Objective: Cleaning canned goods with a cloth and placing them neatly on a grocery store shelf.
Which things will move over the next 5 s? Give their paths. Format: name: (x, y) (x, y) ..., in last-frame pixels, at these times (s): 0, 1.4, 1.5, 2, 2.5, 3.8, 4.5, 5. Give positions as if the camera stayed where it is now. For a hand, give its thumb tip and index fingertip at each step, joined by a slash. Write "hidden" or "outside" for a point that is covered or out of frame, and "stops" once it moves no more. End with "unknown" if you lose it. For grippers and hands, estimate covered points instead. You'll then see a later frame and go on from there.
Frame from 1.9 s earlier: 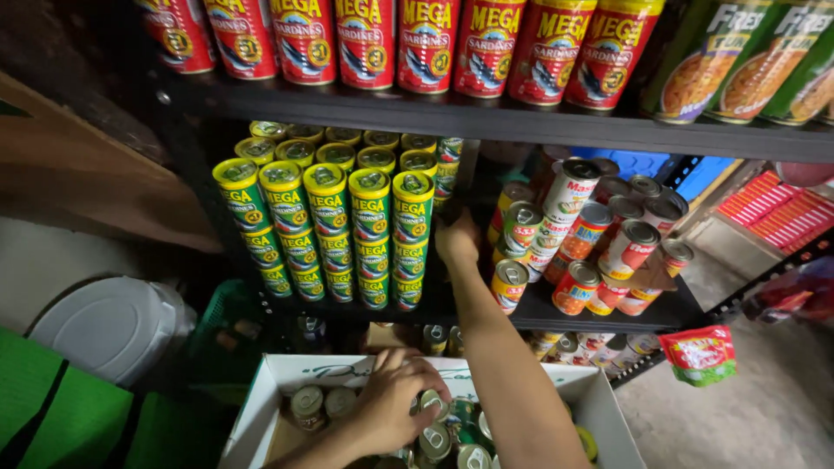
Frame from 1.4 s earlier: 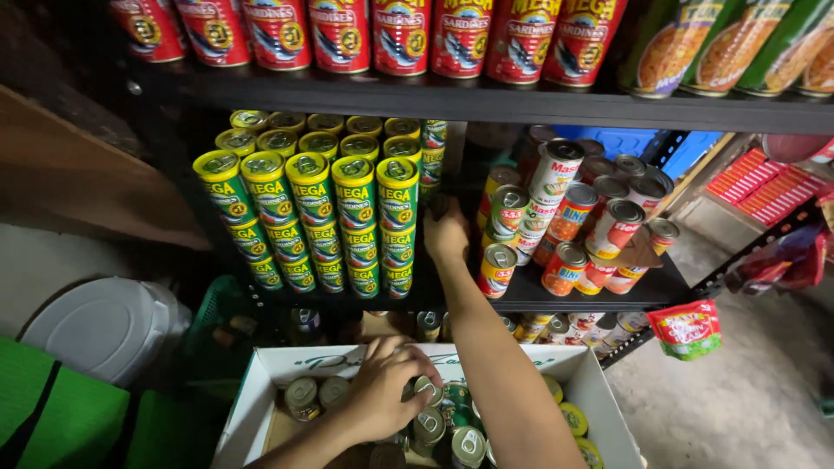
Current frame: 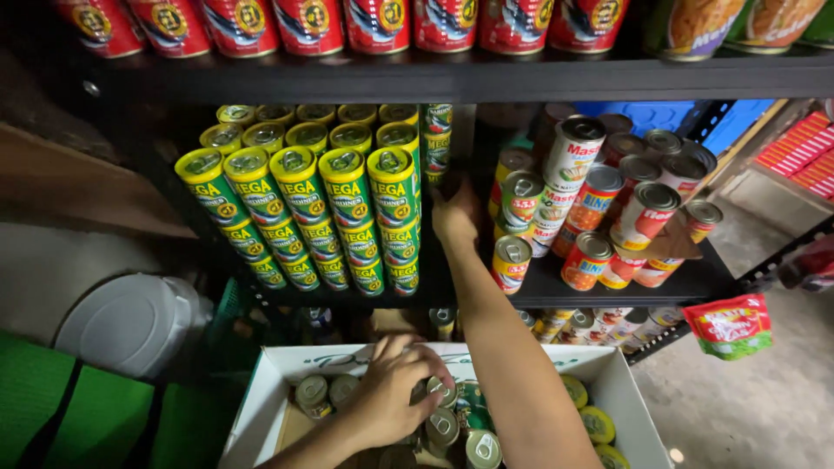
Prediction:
brown cleaning cloth: (450, 186) (450, 188) (452, 188) (459, 211) (444, 323) (486, 375) (409, 410) (405, 409)
green and yellow Mega sardines can: hidden hidden hidden outside outside outside (416, 342) (390, 347)
left hand: (438, 400)/(445, 388) (435, 402)/(445, 390) (433, 403)/(443, 389) (441, 406)/(444, 395) (415, 403)/(442, 390) outside/(430, 468) (375, 375)/(406, 334) (357, 343)/(412, 367)
right hand: (433, 189)/(464, 178) (435, 191)/(453, 185) (435, 189)/(457, 184) (448, 216)/(457, 205) (419, 330)/(439, 300) (493, 344)/(484, 331) outside/(372, 394) (412, 454)/(365, 401)

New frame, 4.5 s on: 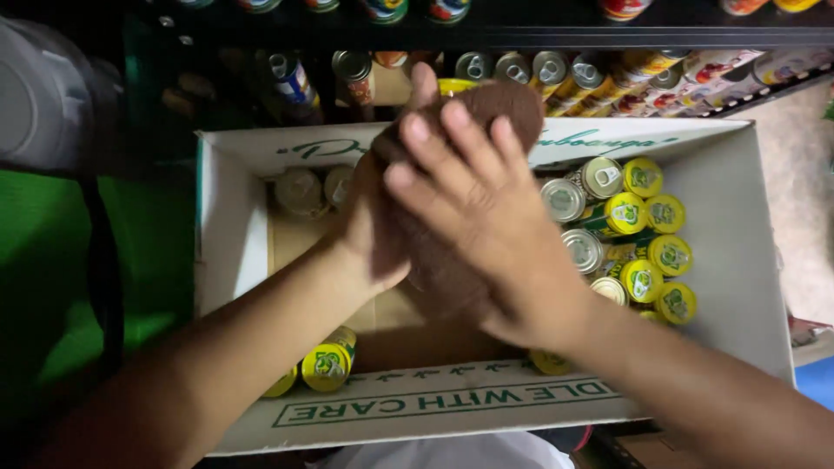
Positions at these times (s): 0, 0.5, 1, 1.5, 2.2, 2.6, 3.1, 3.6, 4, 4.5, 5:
brown cleaning cloth: (450, 195) (444, 195) (440, 158) (421, 132) (438, 107) (418, 122) (420, 136) (421, 136) (418, 197) (502, 164) (514, 149)
green and yellow Mega sardines can: (453, 94) (425, 94) hidden hidden (421, 141) (400, 106) (407, 138) (407, 85) (394, 67) (409, 83) (426, 80)
left hand: (397, 144)/(433, 83) (370, 78)/(463, 130) (385, 91)/(444, 81) (372, 68)/(421, 84) (402, 76)/(457, 75) (375, 57)/(438, 56) (385, 70)/(450, 76) (380, 56)/(444, 69) (336, 32)/(433, 46) (350, 54)/(425, 47) (392, 73)/(449, 65)
right hand: (455, 268)/(395, 173) (450, 250)/(385, 182) (450, 199)/(406, 120) (443, 180)/(386, 112) (442, 141)/(411, 44) (461, 171)/(393, 80) (463, 182)/(402, 91) (426, 169)/(397, 107) (398, 260)/(357, 188) (478, 186)/(498, 81) (502, 141)/(506, 79)

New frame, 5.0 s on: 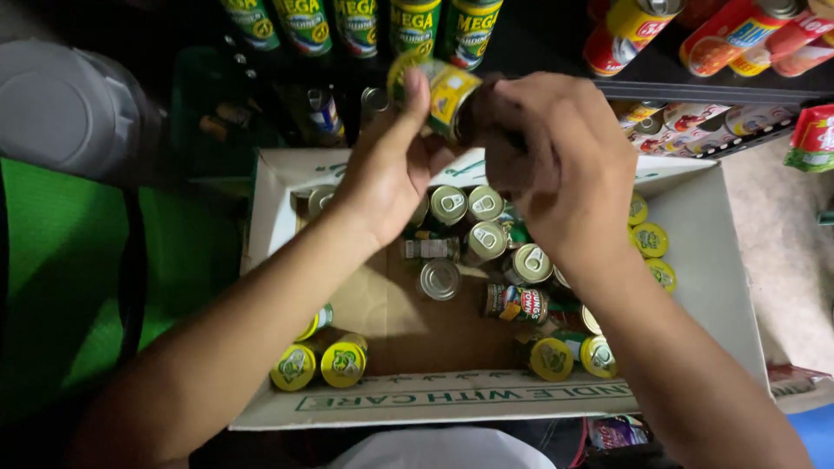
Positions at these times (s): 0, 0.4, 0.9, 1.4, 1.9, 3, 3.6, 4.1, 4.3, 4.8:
brown cleaning cloth: (508, 143) (515, 144) (534, 167) (506, 175) (502, 179) (551, 136) (527, 166) (507, 168) (510, 165) (560, 124)
green and yellow Mega sardines can: (437, 95) (435, 95) (429, 74) (459, 129) (455, 135) (452, 99) (440, 108) (438, 106) (455, 111) (525, 51)
left hand: (413, 84)/(455, 85) (412, 91)/(444, 88) (469, 125)/(423, 33) (450, 163)/(482, 93) (463, 158)/(481, 100) (474, 138)/(428, 52) (412, 94)/(441, 55) (387, 80)/(434, 83) (402, 85)/(460, 77) (483, 118)/(465, 42)
right hand: (499, 139)/(502, 88) (503, 161)/(507, 94) (512, 164)/(520, 117) (478, 179)/(470, 134) (482, 183)/(471, 134) (529, 146)/(559, 90) (483, 142)/(489, 129) (454, 166)/(469, 129) (454, 171)/(475, 119) (512, 103)/(532, 60)

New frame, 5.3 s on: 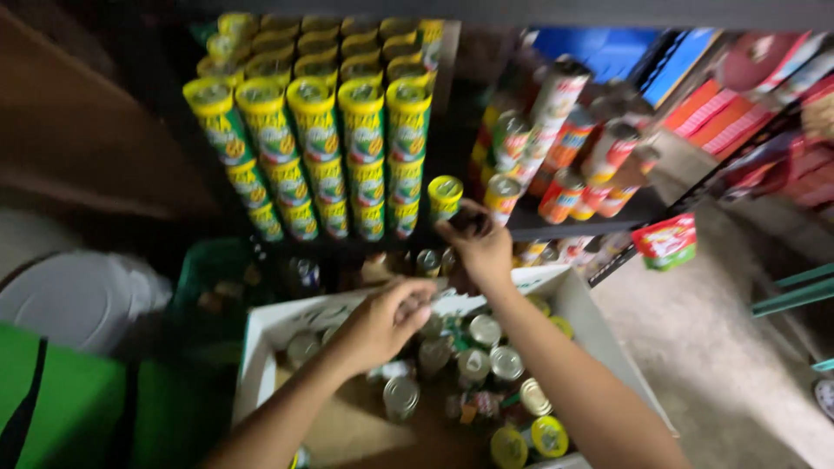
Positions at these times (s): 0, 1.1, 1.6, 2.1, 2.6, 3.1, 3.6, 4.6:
brown cleaning cloth: (469, 234) (465, 246) (371, 391) outside (376, 366) (436, 289) (375, 328) (385, 305)
green and yellow Mega sardines can: outside outside outside outside (305, 372) (374, 301) (371, 287) (357, 305)
left hand: (427, 314)/(433, 289) (408, 339)/(414, 333) (373, 349)/(379, 354) (373, 352)/(372, 348) (348, 285)/(402, 328) (376, 289)/(402, 297) (364, 293)/(386, 297) (346, 284)/(384, 283)
right hand: (436, 225)/(459, 203) (429, 245)/(448, 219) (365, 421)/(369, 398) outside (346, 394)/(350, 350) (433, 264)/(438, 251) (368, 349)/(337, 304) (390, 325)/(363, 281)

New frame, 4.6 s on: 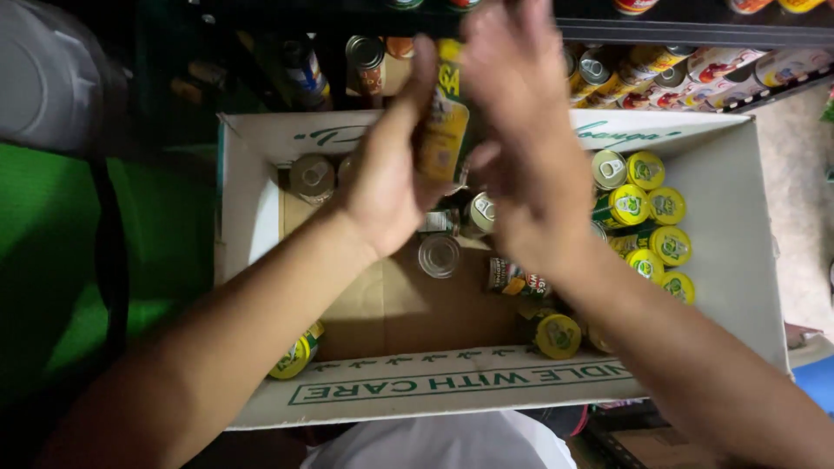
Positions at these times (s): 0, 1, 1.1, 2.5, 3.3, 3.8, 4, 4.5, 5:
brown cleaning cloth: (489, 117) (532, 119) (429, 142) (477, 150) (463, 136) (464, 127) (452, 155) (444, 157) (561, 120)
green and yellow Mega sardines can: (446, 115) (472, 99) (458, 48) (455, 102) (426, 95) (428, 85) (444, 83) (438, 77) (461, 50)
left hand: (418, 58)/(492, 65) (478, 78)/(520, 58) (433, 52)/(478, 45) (437, 61)/(488, 94) (414, 41)/(464, 46) (416, 38)/(466, 39) (413, 36)/(472, 40) (402, 41)/(461, 45) (406, 25)/(463, 15)
right hand: (482, 151)/(460, 56) (506, 120)/(528, 16) (453, 204)/(426, 119) (464, 180)/(478, 66) (451, 159)/(448, 50) (440, 155)/(456, 49) (451, 195)/(451, 77) (445, 189)/(444, 80) (644, 63)/(576, 60)

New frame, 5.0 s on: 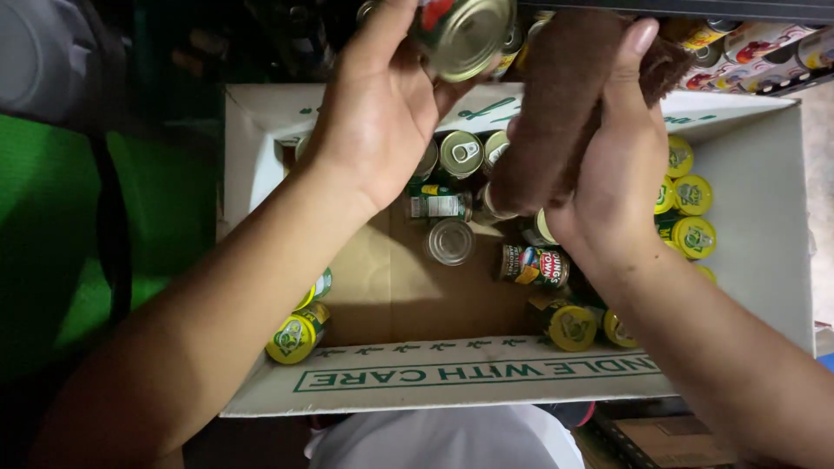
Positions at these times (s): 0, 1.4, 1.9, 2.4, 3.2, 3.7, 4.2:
brown cleaning cloth: (567, 104) (608, 85) (542, 109) (650, 83) (575, 103) (577, 91) (518, 106)
green and yellow Mega sardines can: (463, 30) (459, 41) (461, 37) (465, 33) (470, 80) (460, 68) (434, 59)
left hand: (404, 1)/outside (451, 31)/(480, 13) (438, 28)/(461, 12) (462, 72)/(449, 2) (444, 111)/(506, 25) (438, 109)/(488, 19) (463, 93)/(453, 32)
right hand: (657, 39)/(584, 41) (533, 61)/(610, 9) (480, 114)/(527, 62) (586, 54)/(670, 15) (504, 96)/(557, 50) (505, 81)/(578, 42) (506, 120)/(492, 74)

